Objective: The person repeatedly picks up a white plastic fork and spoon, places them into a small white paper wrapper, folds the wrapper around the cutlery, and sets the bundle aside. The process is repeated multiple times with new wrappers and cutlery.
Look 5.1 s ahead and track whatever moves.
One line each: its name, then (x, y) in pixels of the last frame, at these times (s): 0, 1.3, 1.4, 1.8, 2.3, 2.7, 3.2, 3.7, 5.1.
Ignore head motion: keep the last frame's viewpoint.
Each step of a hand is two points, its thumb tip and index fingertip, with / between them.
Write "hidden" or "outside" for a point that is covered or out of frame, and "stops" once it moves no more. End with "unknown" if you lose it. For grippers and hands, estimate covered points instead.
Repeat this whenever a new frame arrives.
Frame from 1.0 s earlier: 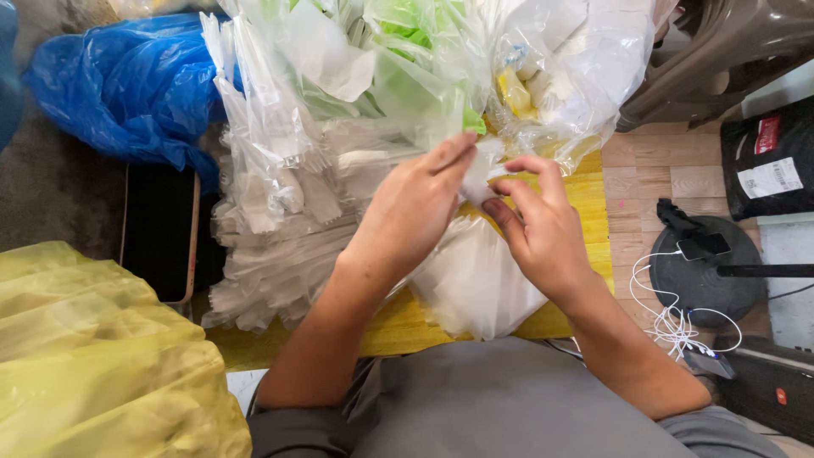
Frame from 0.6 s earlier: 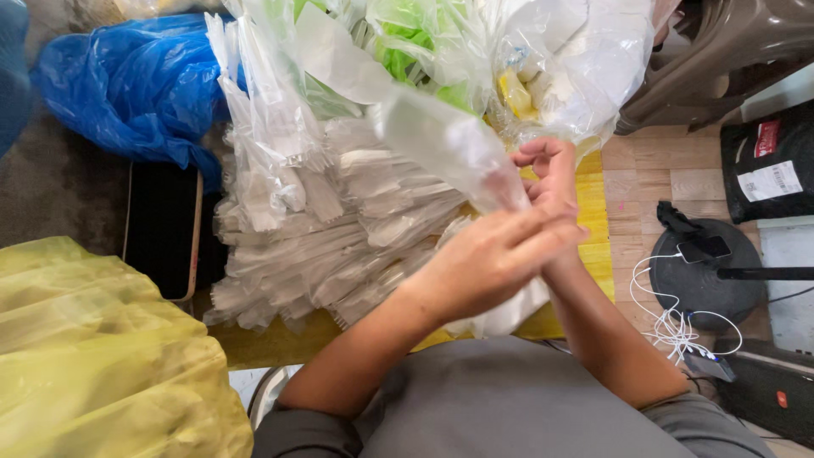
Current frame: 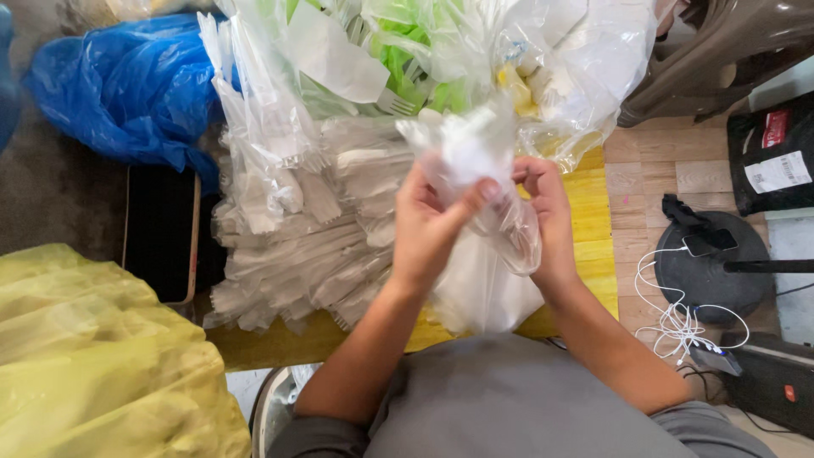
white wrapped cutlery bundle in clear plastic sleeve: (481, 178) (480, 203) (472, 204) (473, 220) (455, 226) (448, 213) (412, 230) (469, 246) (531, 152)
left hand: (486, 191)/(467, 154) (472, 189)/(474, 169) (465, 188)/(467, 172) (477, 197)/(480, 188) (374, 131)/(406, 185) (340, 124)/(376, 168) (536, 231)/(507, 222) (517, 238)/(505, 254) (512, 195)/(511, 207)
right hand: (493, 203)/(502, 170) (639, 184)/(608, 156) (689, 166)/(643, 140) (471, 249)/(464, 259) (464, 263)/(469, 275) (502, 249)/(498, 268) (509, 248)/(512, 250) (571, 245)/(569, 239) (514, 226)/(522, 225)

